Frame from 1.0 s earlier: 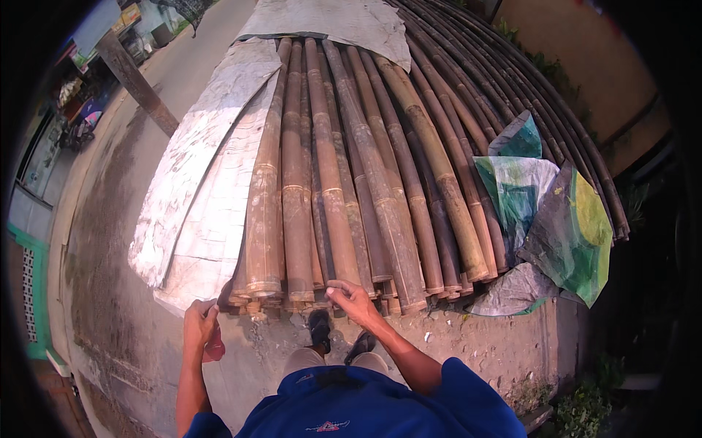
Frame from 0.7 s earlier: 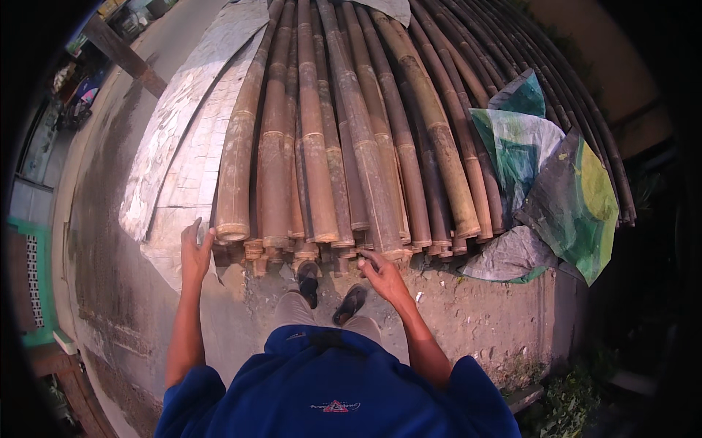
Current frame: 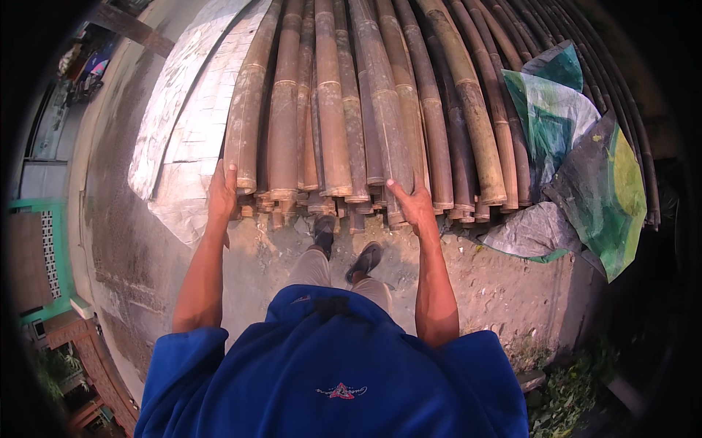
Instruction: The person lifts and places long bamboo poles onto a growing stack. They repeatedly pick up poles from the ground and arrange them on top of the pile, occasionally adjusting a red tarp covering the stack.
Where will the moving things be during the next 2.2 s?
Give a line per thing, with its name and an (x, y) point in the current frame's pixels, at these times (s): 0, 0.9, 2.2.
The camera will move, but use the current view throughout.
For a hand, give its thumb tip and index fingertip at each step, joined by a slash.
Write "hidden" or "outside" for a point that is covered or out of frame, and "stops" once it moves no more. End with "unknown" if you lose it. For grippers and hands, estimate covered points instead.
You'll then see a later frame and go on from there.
left hand: (231, 165)/(222, 160) (258, 248)/(260, 242) (333, 332)/(324, 325)
right hand: (393, 182)/(416, 173) (409, 306)/(411, 306) (422, 388)/(417, 386)

